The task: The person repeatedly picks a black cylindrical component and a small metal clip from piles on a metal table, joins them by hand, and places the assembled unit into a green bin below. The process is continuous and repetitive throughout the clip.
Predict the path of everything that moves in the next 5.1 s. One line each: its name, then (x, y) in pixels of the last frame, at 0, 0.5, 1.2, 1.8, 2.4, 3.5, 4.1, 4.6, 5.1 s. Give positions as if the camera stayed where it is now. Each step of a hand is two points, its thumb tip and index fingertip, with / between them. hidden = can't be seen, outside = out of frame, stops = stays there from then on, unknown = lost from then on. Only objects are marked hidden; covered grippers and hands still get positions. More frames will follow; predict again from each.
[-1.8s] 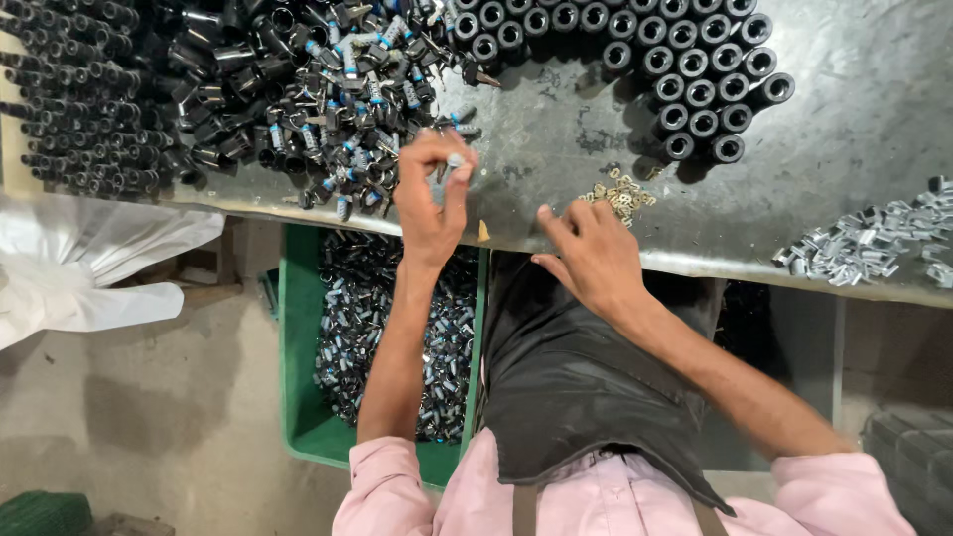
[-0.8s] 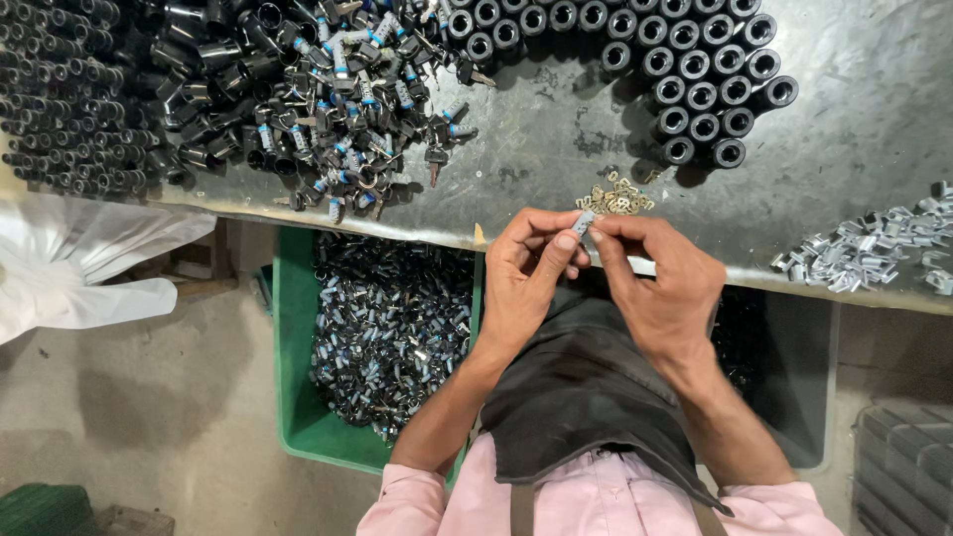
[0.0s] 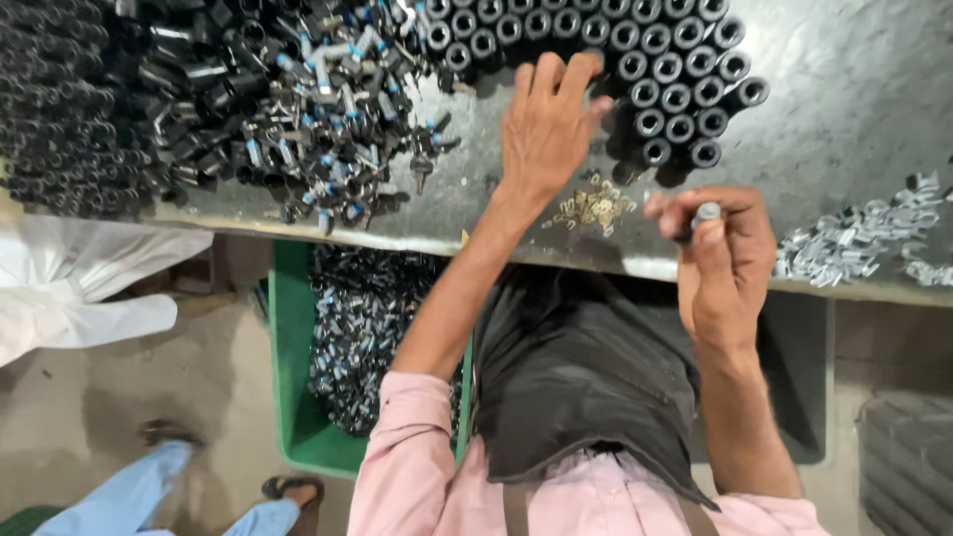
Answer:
grey lock core with key: (709, 214) (611, 225) (737, 310) hidden hidden hidden hidden hidden hidden
grey lock core with key: (421, 155) (421, 155) (421, 155) (455, 185) (580, 234) (662, 205) (676, 218) (636, 241) (597, 243)
black cylindrical housing: (591, 63) (600, 223) (702, 321) hidden hidden hidden hidden hidden hidden
black cylindrical housing: (657, 152) (657, 152) (657, 152) (657, 152) (657, 152) (641, 200) (647, 203) (603, 229) (576, 244)
left hand: (602, 102)/(591, 75) (594, 222)/(619, 194) (666, 332)/(681, 274) (451, 184)/(468, 173) (566, 247)/(575, 230) (631, 207)/(643, 170) (648, 222)/(642, 192) (613, 239)/(620, 209) (577, 226)/(590, 205)
right hand: (708, 237)/(685, 217) (618, 239)/(620, 216) (744, 317)/(738, 266) (563, 278)/(562, 245) (598, 241)/(609, 230) (667, 212)/(655, 178) (681, 234)/(685, 214) (643, 256)/(649, 238) (588, 245)/(593, 228)

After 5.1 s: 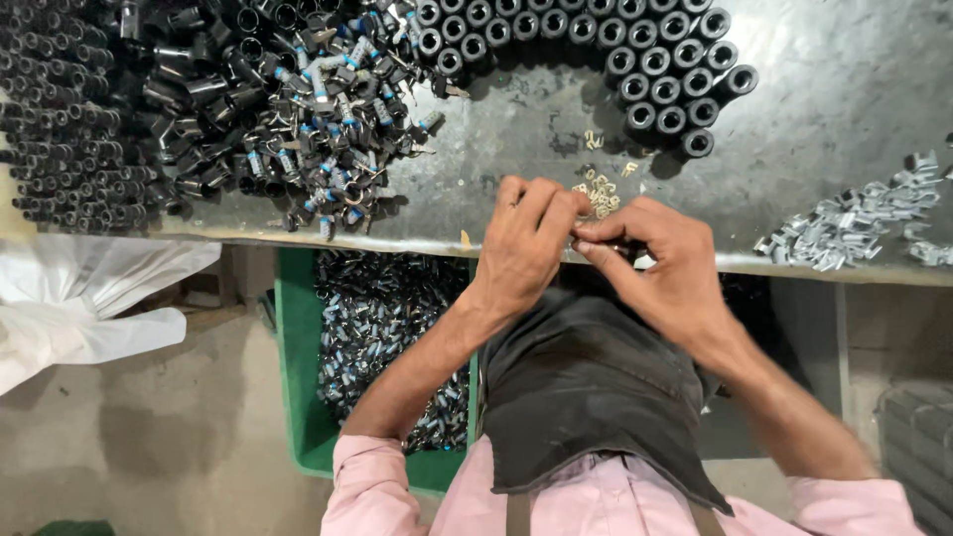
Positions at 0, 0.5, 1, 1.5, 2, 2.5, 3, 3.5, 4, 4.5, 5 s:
grey lock core with key: (430, 122) (430, 122) (433, 124) (529, 220) (519, 209) (561, 225) (577, 227) (608, 209) (565, 232) hidden hidden
black cylindrical housing: (450, 61) (450, 61) (450, 61) (450, 61) (450, 61) (450, 61) (450, 61) (439, 73) (543, 232) hidden hidden
left hand: (570, 217)/(582, 195) (647, 316)/(657, 260) (441, 139)/(428, 120) (510, 226)/(526, 215) (504, 223)/(515, 206) (547, 240)/(554, 223) (561, 244)/(570, 230) (466, 85)/(445, 78) (545, 217)/(554, 191) (653, 310)/(661, 246) (454, 136)/(438, 115)
right hand: (581, 236)/(586, 218) (644, 295)/(673, 273) (572, 263)/(569, 219) (578, 267)/(577, 253) (588, 270)/(579, 250) (577, 231)/(591, 221) (587, 228)/(601, 209) (613, 209)/(595, 201) (563, 236)/(562, 214) (652, 282)/(670, 261) (575, 169)/(581, 136)

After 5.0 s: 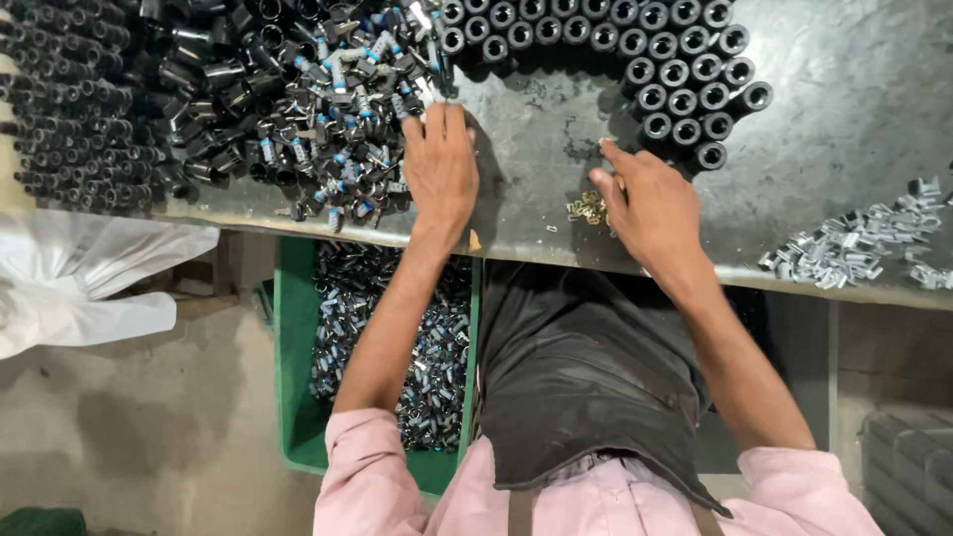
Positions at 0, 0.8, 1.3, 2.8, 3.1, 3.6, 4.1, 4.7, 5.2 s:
grey lock core with key: hidden (457, 141) (492, 205) (576, 211) (651, 167) (582, 178) hidden hidden hidden
black cylindrical housing: (496, 48) (496, 48) (496, 48) (496, 48) (512, 54) (540, 178) (568, 228) hidden hidden
left hand: (475, 138)/(462, 116) (458, 152)/(467, 143) (484, 213)/(500, 193) (568, 215)/(570, 222) (527, 86)/(517, 63) (560, 194)/(546, 159) (546, 245)/(571, 216) (388, 47)/(374, 30) (438, 173)/(439, 162)
right hand: (595, 179)/(602, 147) (542, 209)/(577, 155) (528, 240)/(558, 167) (579, 210)/(565, 193) (653, 173)/(628, 169) (587, 191)/(587, 165) (586, 256)/(571, 243) (613, 226)/(615, 194) (538, 283)/(539, 231)

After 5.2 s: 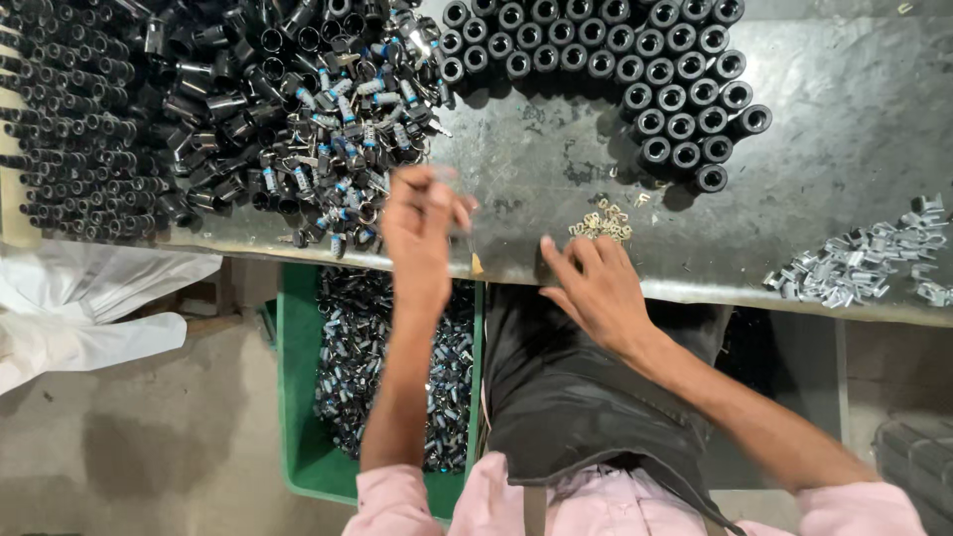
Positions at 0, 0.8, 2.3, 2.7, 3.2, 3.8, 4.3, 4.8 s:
grey lock core with key: (445, 182) (610, 240) (715, 219) (692, 214) (645, 236) hidden hidden hidden
black cylindrical housing: (651, 122) (651, 122) (651, 122) (664, 125) (640, 228) (689, 308) (789, 360) hidden
black cylindrical housing: (655, 150) (655, 150) (667, 178) (682, 181) (682, 181) (682, 181) (682, 181) (587, 196)
left hand: (449, 189)/(448, 178) (593, 252)/(604, 242) (665, 188)/(649, 160) (663, 150)/(659, 134) (613, 236)/(655, 216) (660, 334)/(692, 299) (686, 246)/(670, 198) (592, 209)/(579, 177)
right hand: (549, 294)/(548, 242) (623, 247)/(638, 240) (711, 224)/(701, 216) (695, 229)/(683, 199) (655, 255)/(659, 236) (702, 347)/(687, 331) (805, 310)/(787, 312) (642, 215)/(655, 162)

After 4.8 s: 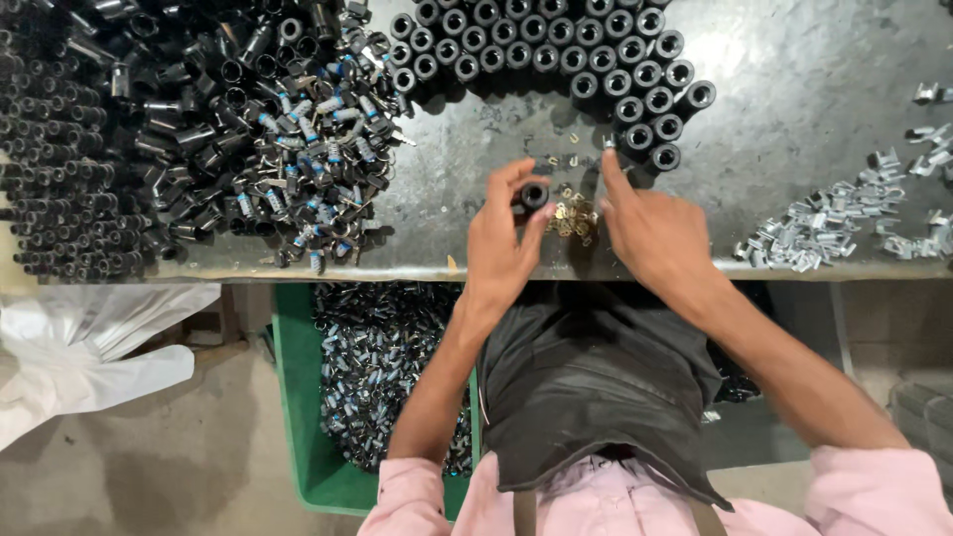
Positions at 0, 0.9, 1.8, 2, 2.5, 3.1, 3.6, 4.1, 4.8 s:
grey lock core with key: hidden hidden hidden hidden hidden (393, 123) (554, 260) (583, 262) (559, 234)
black cylindrical housing: (533, 195) (540, 228) (569, 244) (558, 256) (522, 201) (522, 201) (522, 201) (522, 201) (543, 232)
left hand: (550, 207)/(533, 176) (555, 246)/(547, 205) (571, 260)/(588, 221) (570, 274)/(572, 236) (418, 156)/(418, 148) (404, 135)/(386, 128) (553, 272)/(553, 257) (570, 274)/(576, 265) (537, 253)/(554, 217)
right hand: (605, 207)/(612, 154) (608, 279)/(610, 214) (604, 261)/(590, 241) (605, 293)/(591, 258) (620, 293)/(616, 261) (649, 241)/(637, 226) (615, 246)/(619, 236) (591, 269)/(595, 245) (569, 250)/(560, 227)

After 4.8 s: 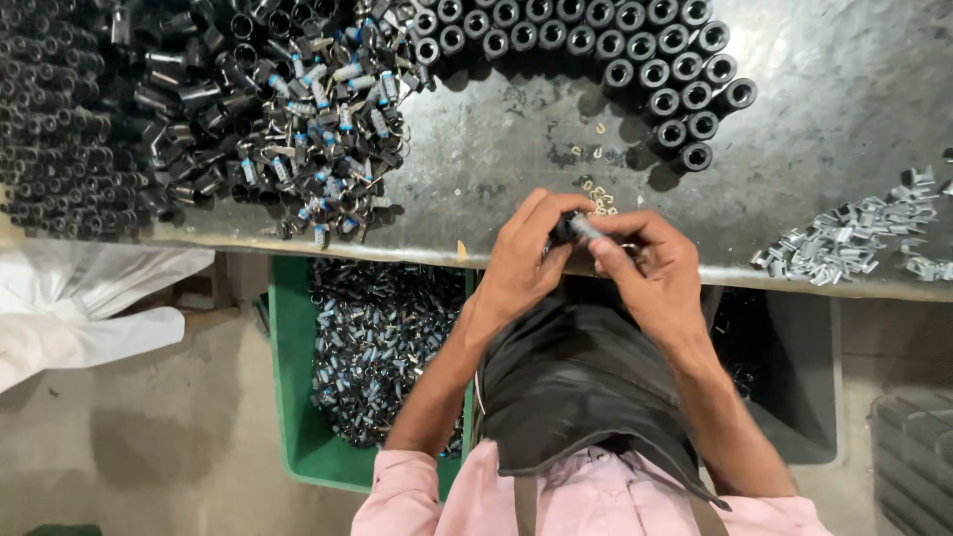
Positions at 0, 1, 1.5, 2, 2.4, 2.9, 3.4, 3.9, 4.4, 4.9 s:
grey lock core with key: hidden hidden (463, 198) (529, 230) (566, 231) (686, 225) (644, 189) (609, 215) (649, 273) hidden
black cylindrical housing: (619, 73) (619, 73) (619, 73) (619, 73) (619, 73) (619, 73) (619, 178) (595, 215) (623, 274) hidden
left hand: (558, 247)/(580, 211) (395, 123)/(372, 121) (459, 204)/(473, 196) (532, 235)/(541, 237) (549, 238)/(556, 231) (618, 160)/(601, 142) (605, 203)/(625, 162) (587, 223)/(618, 203) (615, 272)/(625, 239) (383, 138)/(381, 129)
right hand: (594, 246)/(587, 222) (581, 190)/(580, 156) (529, 290)/(531, 270) (579, 248)/(584, 238) (576, 244)/(592, 236) (705, 237)/(675, 215) (651, 207)/(652, 179) (627, 248)/(618, 234) (638, 283)/(654, 264) (648, 280)/(633, 231)

